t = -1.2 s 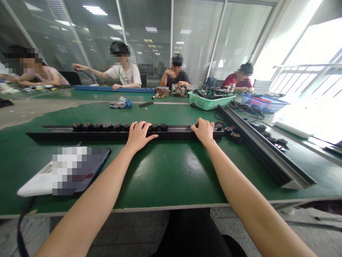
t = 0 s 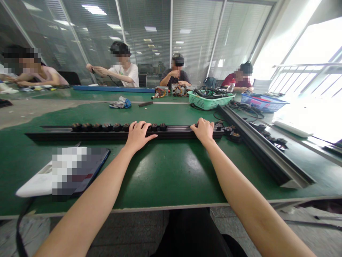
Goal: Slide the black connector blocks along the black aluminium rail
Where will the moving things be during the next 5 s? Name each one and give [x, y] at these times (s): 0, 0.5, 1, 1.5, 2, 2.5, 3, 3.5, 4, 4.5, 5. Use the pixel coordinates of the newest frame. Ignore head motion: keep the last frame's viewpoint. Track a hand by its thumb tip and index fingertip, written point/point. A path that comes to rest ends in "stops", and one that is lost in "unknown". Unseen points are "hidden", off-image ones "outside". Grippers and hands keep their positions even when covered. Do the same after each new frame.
right hand: [195, 125]/[197, 125] [196, 125]/[200, 124] [196, 125]/[200, 125] [196, 126]/[200, 125] [197, 126]/[199, 126] [198, 126]/[200, 126] [199, 126]/[201, 126] [199, 126]/[201, 126] [199, 126]/[201, 126] [200, 126]/[203, 124] [201, 127]/[207, 123]

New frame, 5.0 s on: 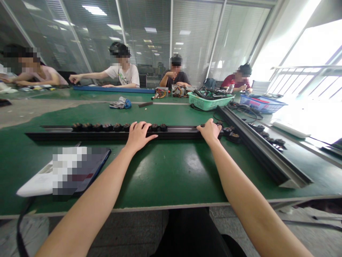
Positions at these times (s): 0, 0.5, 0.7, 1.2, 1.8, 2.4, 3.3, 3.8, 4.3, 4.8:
black connector block: [203, 126] [205, 126] [205, 127] [205, 127] [206, 126] [207, 127] [209, 126] [210, 127] stops
right hand: [200, 127]/[207, 124] [202, 127]/[208, 124] [202, 127]/[208, 124] [203, 127]/[210, 124] [203, 127]/[211, 123] [203, 127]/[209, 123] [205, 126]/[210, 124] stops

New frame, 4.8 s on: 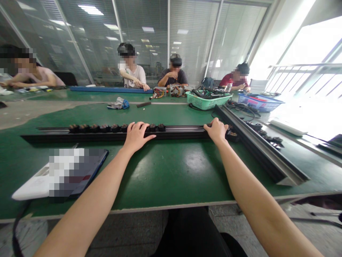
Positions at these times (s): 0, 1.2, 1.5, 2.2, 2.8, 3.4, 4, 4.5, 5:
black connector block: [210, 126] [212, 126] [213, 126] [214, 126] [216, 126] [217, 125] [219, 125] [220, 125] [222, 126]
right hand: [206, 125]/[211, 124] [209, 126]/[214, 124] [210, 126]/[214, 125] [211, 126]/[216, 124] [212, 126]/[217, 124] [214, 126]/[219, 124] [215, 126]/[221, 124] [218, 126]/[224, 124] [221, 126]/[226, 125]

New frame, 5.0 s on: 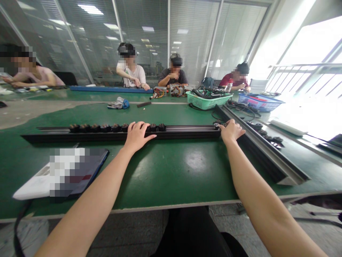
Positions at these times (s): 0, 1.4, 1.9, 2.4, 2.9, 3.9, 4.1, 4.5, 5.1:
right hand: [221, 126]/[227, 125] [162, 126]/[164, 125] [159, 127]/[161, 127] [159, 127]/[161, 126] [159, 127]/[161, 126] [161, 127]/[162, 127] stops

